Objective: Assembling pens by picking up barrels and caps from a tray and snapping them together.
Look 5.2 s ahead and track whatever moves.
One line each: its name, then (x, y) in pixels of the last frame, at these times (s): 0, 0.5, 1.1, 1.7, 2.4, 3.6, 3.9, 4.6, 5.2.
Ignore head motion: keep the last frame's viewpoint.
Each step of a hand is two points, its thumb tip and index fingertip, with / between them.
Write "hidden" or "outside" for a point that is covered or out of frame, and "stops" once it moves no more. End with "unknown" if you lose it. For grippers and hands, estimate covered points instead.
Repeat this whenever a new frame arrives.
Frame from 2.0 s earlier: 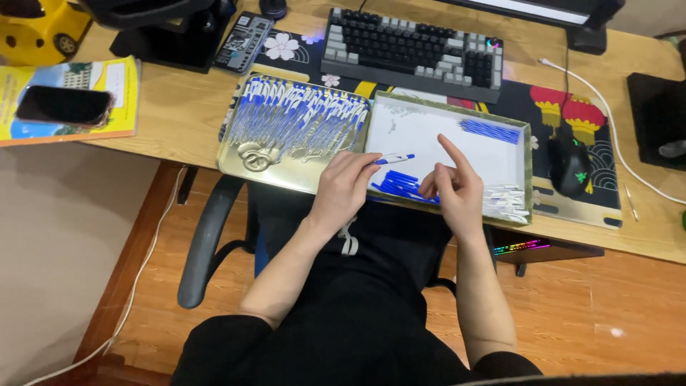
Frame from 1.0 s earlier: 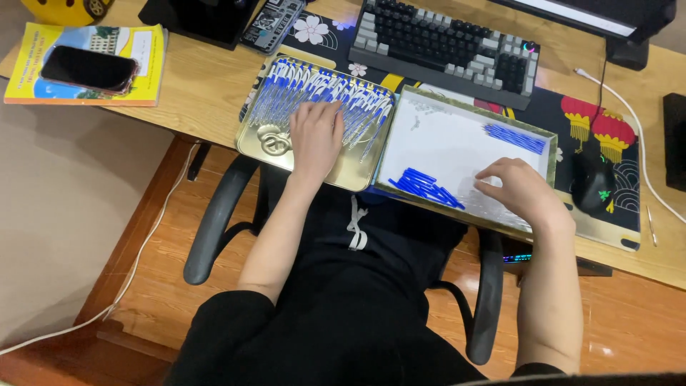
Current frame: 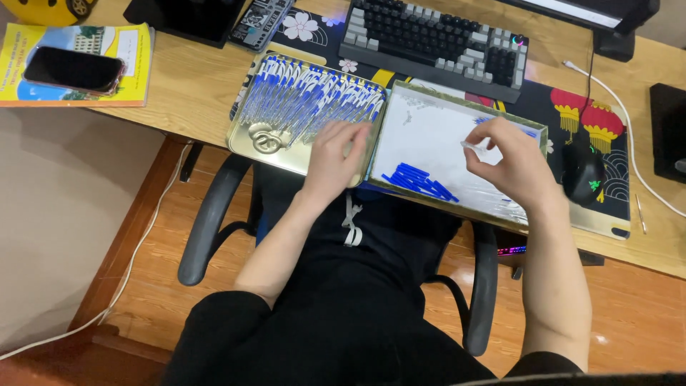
clear pen barrel with white clip: (478, 151) (358, 141) (360, 152) (374, 167) (406, 116) (413, 163) (412, 161) (422, 163) (380, 151)
left hand: (367, 133)/(374, 130) (359, 133)/(374, 140) (364, 148)/(374, 157) (392, 173)/(395, 170) (402, 121)/(395, 122) (421, 167)/(426, 155) (420, 166)/(426, 151) (417, 172)/(424, 157) (383, 160)/(383, 149)
right hand: (463, 154)/(467, 141) (419, 129)/(410, 118) (417, 126)/(416, 122) (403, 181)/(397, 174) (470, 154)/(467, 138) (447, 156)/(452, 150) (439, 157)/(443, 153) (451, 162)/(458, 140) (514, 133)/(514, 132)

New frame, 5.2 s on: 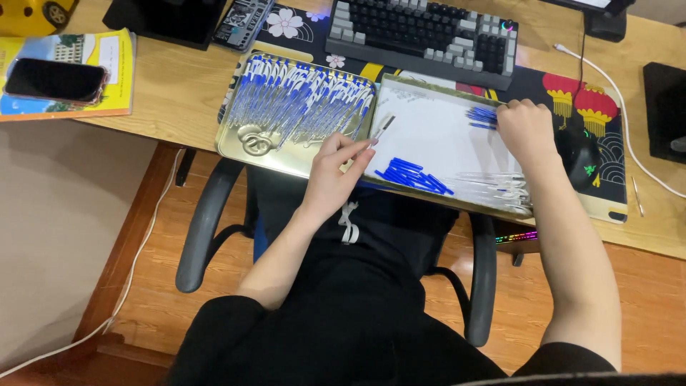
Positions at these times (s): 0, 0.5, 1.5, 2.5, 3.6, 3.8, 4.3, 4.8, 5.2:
clear pen barrel with white clip: (369, 144) (356, 143) (379, 162) (377, 160) (375, 160) (371, 160) (370, 158) (377, 161) (378, 162)
thin blue ink refill: hidden (513, 101) (465, 148) hidden hidden hidden hidden hidden hidden
left hand: (372, 153)/(372, 142) (357, 152)/(358, 135) (377, 170)/(382, 158) (377, 168)/(380, 155) (375, 168)/(378, 156) (372, 167)/(376, 156) (370, 166)/(373, 153) (370, 165)/(378, 157) (371, 165)/(380, 157)
right hand: (506, 120)/(505, 118) (513, 124)/(512, 118) (462, 148)/(460, 139) (432, 182)/(442, 176) (418, 162)/(415, 156) (412, 162)/(412, 157) (403, 152)/(407, 147) (415, 156)/(410, 152) (416, 158)/(409, 153)

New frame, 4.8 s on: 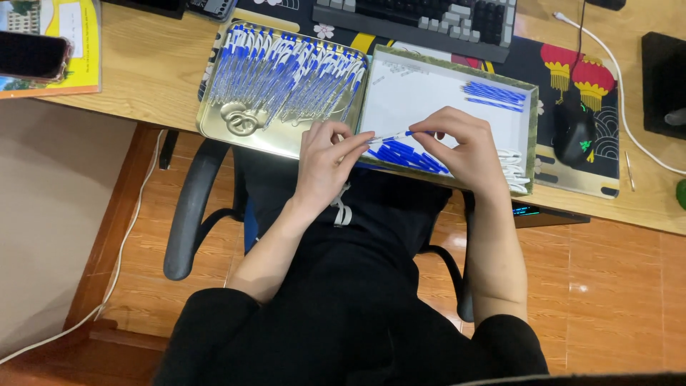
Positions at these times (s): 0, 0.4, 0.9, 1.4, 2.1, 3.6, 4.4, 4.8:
clear pen barrel with white clip: (373, 139) (374, 140) (372, 142) (387, 142) (361, 128) (384, 114) (430, 129) (415, 115)
blue pen plunger cap: (411, 133) (410, 136) (419, 137) (407, 127) (390, 113) (416, 107) (465, 132) (446, 113)
left hand: (366, 144)/(374, 135) (366, 144)/(376, 135) (365, 147)/(371, 138) (366, 154)/(386, 137) (355, 136)/(355, 124) (371, 120)/(381, 106) (409, 129)/(429, 121) (400, 120)/(414, 110)
right hand: (414, 134)/(409, 129) (414, 136)/(407, 131) (432, 140)/(446, 79) (393, 148)/(430, 97) (375, 178)/(379, 203) (458, 162)/(429, 175) (494, 121)/(486, 81) (515, 118)/(515, 85)

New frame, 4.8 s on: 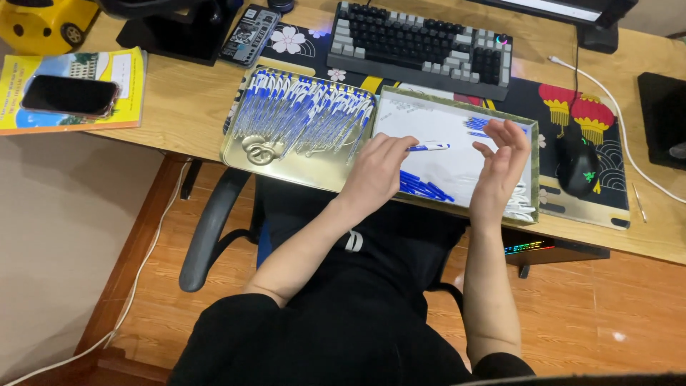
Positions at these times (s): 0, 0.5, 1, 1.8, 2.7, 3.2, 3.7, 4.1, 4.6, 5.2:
clear pen barrel with white clip: (418, 148) (262, 84) hidden hidden hidden hidden hidden hidden hidden hidden
clear pen barrel with white clip: hidden hidden hidden hidden (396, 146) (308, 143) (315, 149) (337, 148) (392, 185) (394, 180)
left hand: (404, 152)/(417, 143) (264, 98)/(265, 89) (329, 126)/(313, 94) (364, 154)/(357, 119) (366, 161)/(375, 182) (311, 129)/(321, 128) (323, 135)/(333, 137) (339, 146)/(352, 150) (408, 187)/(408, 193) (407, 183)/(411, 178)
right hand: (509, 149)/(508, 120) (523, 146)/(522, 129) (530, 140)/(514, 143) (476, 182)/(479, 171) (397, 163)/(391, 153) (381, 124)/(378, 105) (390, 142)/(378, 109) (402, 156)/(402, 153) (420, 177)/(419, 171) (408, 178)/(408, 172)

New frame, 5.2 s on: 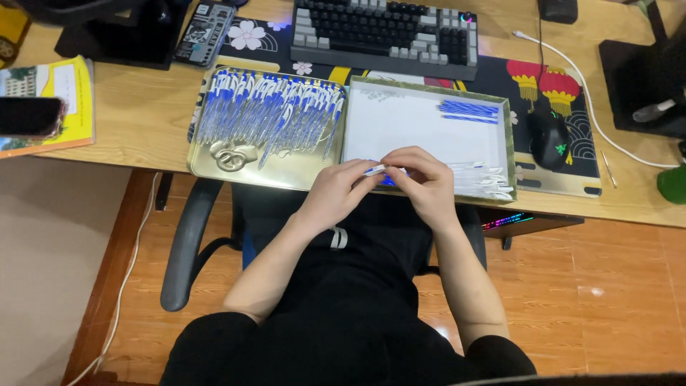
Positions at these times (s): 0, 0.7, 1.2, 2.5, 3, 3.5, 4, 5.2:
clear pen barrel with white clip: (370, 173) (364, 147) (356, 145) (361, 146) (358, 147) (360, 147) (357, 147) (351, 145)
thin blue ink refill: hidden hidden hidden (442, 111) (417, 119) (427, 117) (445, 111) hidden
left hand: (383, 174)/(387, 168) (359, 158)/(363, 149) (351, 156)/(357, 145) (352, 158)/(356, 141) (351, 157)/(355, 147) (351, 157)/(355, 147) (348, 158)/(353, 147) (347, 155)/(349, 146)
right hand: (384, 169)/(383, 162) (451, 116)/(452, 105) (468, 116)/(470, 112) (429, 112)/(424, 114) (399, 126)/(400, 131) (404, 123)/(403, 130) (432, 114)/(423, 129) (406, 182)/(403, 178)

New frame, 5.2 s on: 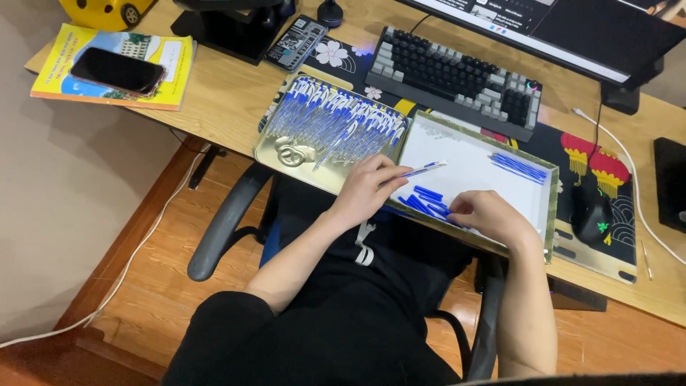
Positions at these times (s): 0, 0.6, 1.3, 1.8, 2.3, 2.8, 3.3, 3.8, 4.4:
clear pen barrel with white clip: (412, 173) (415, 180) (425, 186) (426, 187) (429, 189) (422, 194) (425, 192) (431, 201) (412, 186)
blue pen plunger cap: (448, 213) (500, 170) (469, 188) (467, 190) (469, 193) (462, 197) (473, 195) (457, 189) (438, 182)
left hand: (406, 180)/(410, 173) (409, 189)/(415, 179) (414, 192)/(421, 182) (413, 191)/(422, 183) (414, 191)/(424, 183) (413, 194)/(418, 189) (412, 195)/(417, 187) (412, 203)/(427, 196) (413, 194)/(419, 179)
right hand: (452, 219)/(449, 215) (499, 179)/(494, 169) (474, 192)/(470, 184) (477, 194)/(472, 190) (473, 197)/(467, 192) (469, 200)/(461, 198) (474, 196)/(503, 153) (465, 208)/(475, 158) (424, 228)/(428, 256)

